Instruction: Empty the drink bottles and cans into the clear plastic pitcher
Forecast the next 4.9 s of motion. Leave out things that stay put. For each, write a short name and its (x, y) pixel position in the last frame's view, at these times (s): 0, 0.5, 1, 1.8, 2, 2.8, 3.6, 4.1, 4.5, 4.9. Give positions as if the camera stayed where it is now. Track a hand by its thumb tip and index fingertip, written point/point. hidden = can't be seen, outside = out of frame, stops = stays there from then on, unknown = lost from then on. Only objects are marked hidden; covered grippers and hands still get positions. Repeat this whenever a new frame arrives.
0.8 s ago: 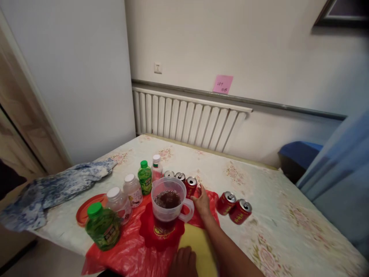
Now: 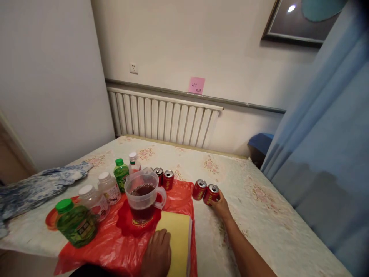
red drink can: (211, 195) (210, 197) (194, 191) (154, 178) (153, 178) (151, 175) (152, 177) (157, 178) (180, 179) (179, 182)
left hand: (163, 244)/(170, 235) (164, 244)/(170, 237) (164, 246)/(170, 236) (167, 249)/(170, 240) (167, 250)/(170, 241) (167, 250)/(170, 242) (167, 250)/(170, 241) (166, 250)/(170, 243) (166, 249)/(171, 238) (165, 249)/(171, 239)
right hand: (210, 199)/(214, 188) (207, 203)/(211, 194) (193, 198)/(196, 182) (163, 173)/(153, 167) (161, 173)/(151, 168) (156, 173)/(147, 169) (158, 175)/(148, 171) (164, 176)/(156, 167) (178, 184)/(180, 175) (177, 187)/(180, 180)

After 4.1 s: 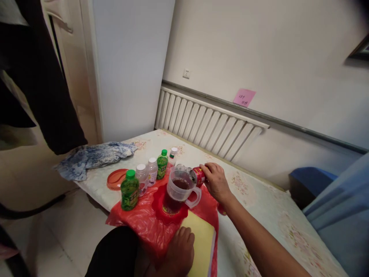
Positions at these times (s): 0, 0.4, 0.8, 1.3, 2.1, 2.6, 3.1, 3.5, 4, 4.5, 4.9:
red drink can: (199, 175) (213, 184) (209, 187) stops
red drink can: (221, 209) (221, 209) (221, 209) (221, 209) (225, 202) (205, 177) (195, 172) (193, 172) (193, 173) stops
right hand: (205, 177)/(200, 166) (211, 188)/(213, 180) (206, 190)/(209, 185) (213, 202)/(217, 196) (223, 205)/(229, 197) (212, 185)/(210, 169) (200, 172)/(195, 164) (198, 172)/(192, 164) stops

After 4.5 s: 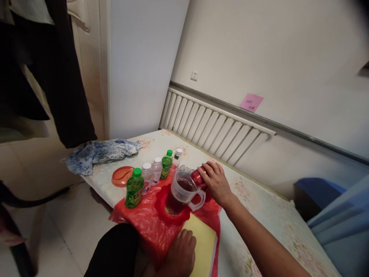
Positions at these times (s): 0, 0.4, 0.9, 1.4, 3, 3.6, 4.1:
red drink can: (198, 176) (199, 177) (219, 189) (214, 203) stops
right hand: (204, 177)/(197, 169) (205, 177)/(198, 169) (216, 195)/(221, 184) (210, 207)/(216, 199) (240, 258)/outside (241, 260)/outside (239, 259)/outside

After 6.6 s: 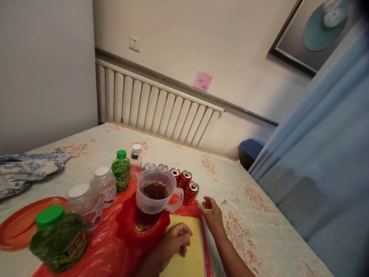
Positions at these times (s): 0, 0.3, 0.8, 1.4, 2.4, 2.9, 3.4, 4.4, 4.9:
red drink can: (190, 192) (190, 192) (192, 193) (198, 212) (196, 230) (193, 237) (191, 241) (176, 249) (174, 254)
left hand: (189, 237)/(190, 237) (188, 237)/(190, 236) (189, 237)/(190, 234) (187, 228)/(187, 215) (184, 241)/(192, 226) (184, 259)/(195, 228) (183, 266)/(194, 230) outside/(181, 231) outside/(181, 237)
right hand: (200, 205)/(204, 199) (190, 191)/(200, 182) (188, 193)/(192, 185) (200, 216)/(204, 196) (199, 238)/(204, 214) (198, 244)/(200, 216) (193, 245)/(196, 215) (181, 191)/(173, 203) (176, 190)/(179, 202)

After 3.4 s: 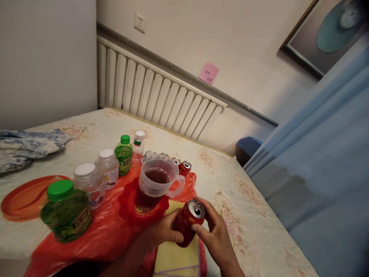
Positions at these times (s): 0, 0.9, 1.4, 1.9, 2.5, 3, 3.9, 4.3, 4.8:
red drink can: (189, 222) (174, 228) (172, 232) (169, 225) (166, 217) (152, 194) stops
clear plastic pitcher: (154, 185) (156, 186) (156, 184) (174, 172) (183, 171) (197, 180) (198, 196) stops
left hand: (183, 242)/(193, 213) (170, 252)/(181, 213) (168, 259)/(181, 218) unknown
right hand: (192, 224)/(195, 200) (183, 177)/(174, 188) (178, 176)/(180, 188) (194, 170)/(200, 180) (207, 163)/(213, 175) (222, 165)/(228, 179) (215, 174)/(225, 188) (211, 174)/(222, 188) (209, 174)/(221, 187)

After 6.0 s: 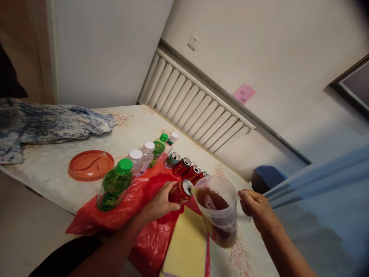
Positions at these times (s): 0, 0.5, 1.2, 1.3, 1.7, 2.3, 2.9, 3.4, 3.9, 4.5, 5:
clear plastic pitcher: (218, 210) (218, 210) (217, 210) (217, 210) (217, 210) (217, 211) (217, 210) (217, 211) (216, 211) (214, 212) (214, 199)

